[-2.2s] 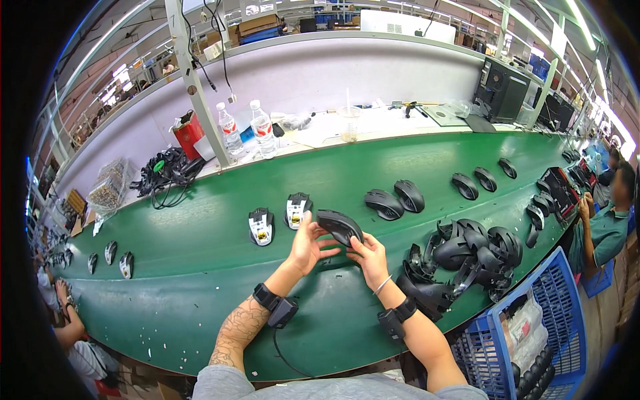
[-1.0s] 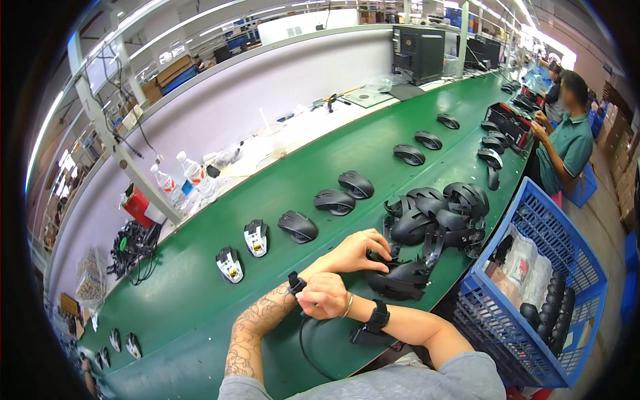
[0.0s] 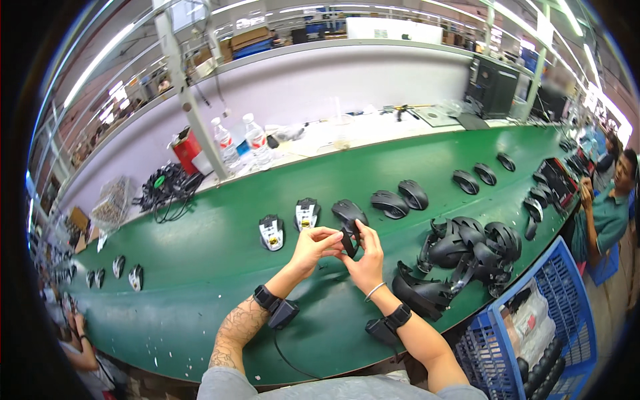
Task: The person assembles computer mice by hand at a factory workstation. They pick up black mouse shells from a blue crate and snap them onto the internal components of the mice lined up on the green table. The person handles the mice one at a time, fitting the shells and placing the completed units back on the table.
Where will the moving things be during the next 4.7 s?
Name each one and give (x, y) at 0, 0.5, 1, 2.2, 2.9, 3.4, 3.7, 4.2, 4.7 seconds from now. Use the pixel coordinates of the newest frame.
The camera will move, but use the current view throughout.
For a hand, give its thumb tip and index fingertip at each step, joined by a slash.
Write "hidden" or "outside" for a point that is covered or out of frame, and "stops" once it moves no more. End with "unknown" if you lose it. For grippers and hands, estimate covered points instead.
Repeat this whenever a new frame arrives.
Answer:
mouse body with white internals: (306, 214) (306, 214) (300, 212) (324, 259) (309, 248) (313, 249) (312, 248) (315, 249) (318, 248)
black mouse top shell: (350, 240) (335, 242) (339, 248) (319, 247) (305, 240) (310, 242) (309, 241) (312, 243) (316, 242)
left hand: (339, 233)/(341, 235) (336, 221)/(335, 229) (310, 218)/(287, 207) (320, 243)/(323, 241) (321, 248)/(307, 233) (307, 238)/(314, 234) (289, 233)/(304, 232) (295, 234)/(304, 235) (315, 239)/(323, 242)
right hand: (340, 252)/(358, 221) (335, 257)/(350, 228) (345, 249)/(349, 235) (328, 265)/(340, 241) (344, 249)/(339, 257) (343, 251)/(340, 258) (329, 262)/(334, 249) (335, 256)/(335, 249) (341, 253)/(337, 253)

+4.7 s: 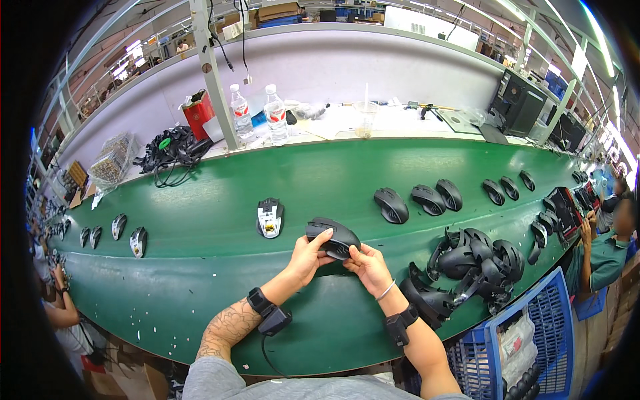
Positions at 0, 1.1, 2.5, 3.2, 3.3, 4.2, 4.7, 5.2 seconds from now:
mouse body with white internals: (333, 241) (356, 224) (397, 216) stops
black mouse top shell: (335, 236) (356, 222) (397, 215) stops
mouse body with white internals: (270, 218) (270, 218) (270, 218) (270, 218) (270, 218) (300, 210) (322, 228) (341, 239)
black mouse top shell: hidden hidden (425, 246) (367, 227) (358, 234) (361, 234) (364, 236) (345, 235)
left hand: (327, 229)/(333, 233) (339, 226)/(340, 237) (425, 229)/(422, 231) (328, 233)/(334, 233) (343, 234)/(347, 235) (308, 213)/(286, 193) (326, 217)/(323, 215) (325, 222)/(333, 216)
right hand: (351, 247)/(346, 245) (361, 237)/(354, 240) (351, 237)/(354, 234) (357, 233)/(361, 220) (346, 245)/(368, 221) (353, 245)/(360, 231) (356, 246)/(364, 230) (339, 255)/(356, 228)

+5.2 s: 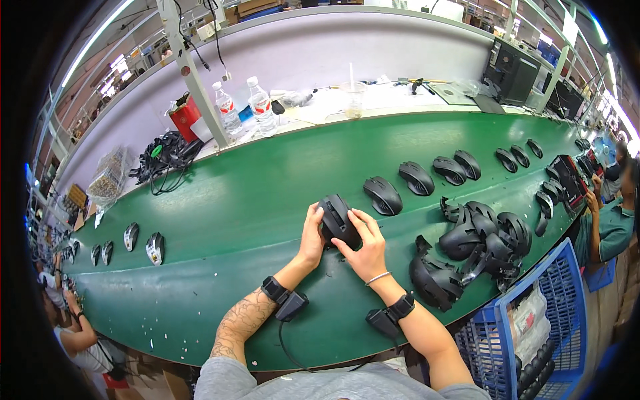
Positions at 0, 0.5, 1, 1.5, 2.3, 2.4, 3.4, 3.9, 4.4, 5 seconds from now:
mouse body with white internals: (337, 225) (339, 225) (337, 224) (328, 219) (330, 219) (331, 221) (374, 207) (376, 200) (373, 197) (383, 195)
black mouse top shell: (341, 220) (343, 220) (340, 220) (331, 215) (334, 213) (334, 216) (374, 205) (377, 197) (372, 195) (383, 194)
left hand: (319, 208)/(327, 202) (337, 217)/(332, 206) (344, 224)/(331, 206) (333, 219)/(323, 201) (330, 212)/(323, 203) (330, 212)/(324, 203) (317, 202)/(332, 215) (323, 198)/(334, 215) (326, 200)/(334, 215) (328, 201)/(333, 215)
right hand: (336, 241)/(351, 212) (340, 241)/(352, 211) (339, 241)/(348, 210) (357, 222)/(356, 232) (343, 229)/(352, 225) (344, 229)/(353, 224) (375, 217)/(391, 202) (387, 212)/(396, 200) (385, 216)/(389, 203) (383, 218)/(383, 209)

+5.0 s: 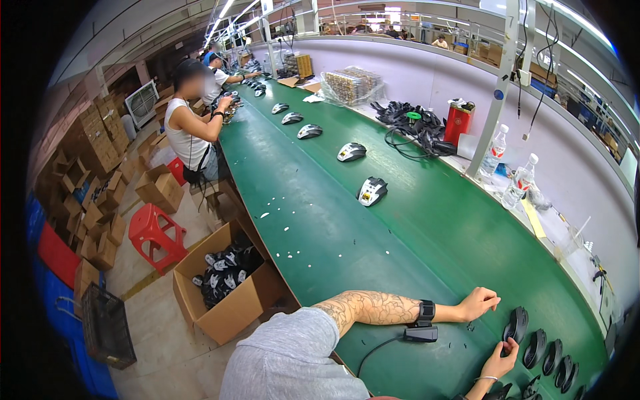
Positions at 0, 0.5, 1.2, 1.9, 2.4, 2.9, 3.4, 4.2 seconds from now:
black mouse top shell: hidden hidden hidden hidden (501, 397) (505, 397) (475, 310) (468, 326)
left hand: (500, 299)/(490, 310) (499, 300)/(489, 310) (498, 300)/(489, 310) outside outside outside (476, 296)/(475, 300) (461, 318)/(466, 325)
right hand: (502, 345)/(510, 340) (502, 345)/(507, 341) (501, 344)/(505, 342) (494, 343)/(499, 340) (490, 338)/(496, 336) (490, 336)/(496, 334) (492, 335)/(499, 329) (451, 338)/(482, 316)

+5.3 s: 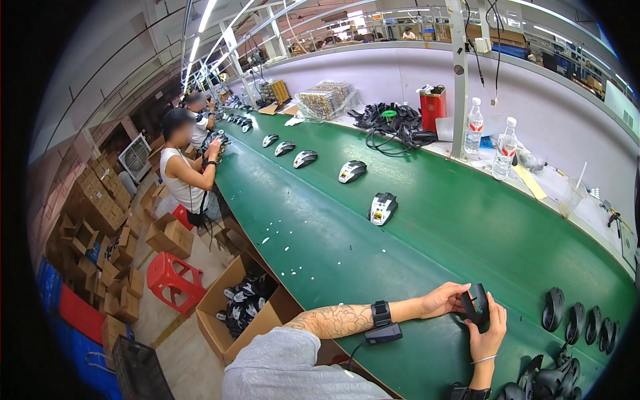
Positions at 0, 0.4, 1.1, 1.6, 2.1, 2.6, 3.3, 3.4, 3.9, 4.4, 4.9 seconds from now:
left hand: (467, 283)/(472, 298) (464, 284)/(472, 298) (459, 286)/(465, 297) (463, 285)/(469, 299) (462, 291)/(469, 304) (464, 291)/(470, 306) (468, 289)/(474, 302) (468, 290)/(474, 300) (470, 301)/(471, 311) (469, 292)/(473, 301) (468, 288)/(480, 296)
right hand: (469, 324)/(490, 294) (469, 324)/(487, 295) (467, 322)/(486, 294) (469, 322)/(488, 294) (464, 322)/(489, 294) (469, 321)/(487, 303) (473, 321)/(487, 297) (473, 321)/(487, 297) (474, 323)/(484, 298) (471, 322)/(478, 301) (470, 321)/(477, 302)

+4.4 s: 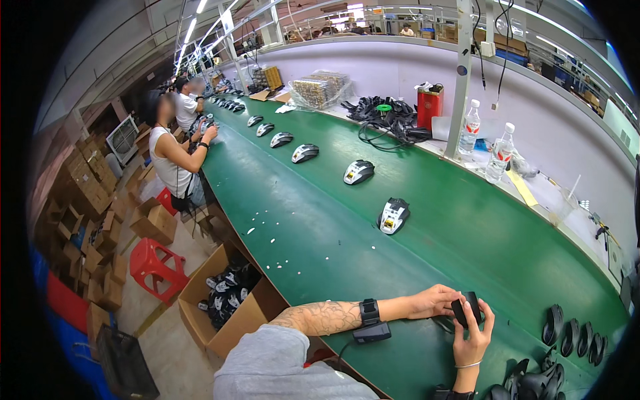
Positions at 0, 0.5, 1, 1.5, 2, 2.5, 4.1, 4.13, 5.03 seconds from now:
black mouse top shell: (466, 309) (467, 309) (465, 310) (464, 311) (463, 309) (474, 309) (453, 301) (452, 302) (445, 298)
mouse body with white internals: (393, 216) (393, 216) (393, 216) (393, 216) (393, 216) (393, 216) (459, 301) stops
left hand: (458, 294)/(461, 303) (458, 290)/(470, 299) (458, 290)/(466, 295) (457, 293)/(462, 294) (454, 292)/(459, 289) (452, 265)/(466, 267) (443, 293)/(446, 279) (445, 299)/(447, 280) (445, 307)/(443, 283)
right hand: (459, 324)/(468, 305) (459, 323)/(467, 305) (457, 323)/(466, 301) (457, 323)/(465, 304) (455, 324)/(463, 304) (462, 321)/(476, 298) (438, 320)/(466, 303) (438, 320)/(466, 303) (456, 316)/(452, 320)

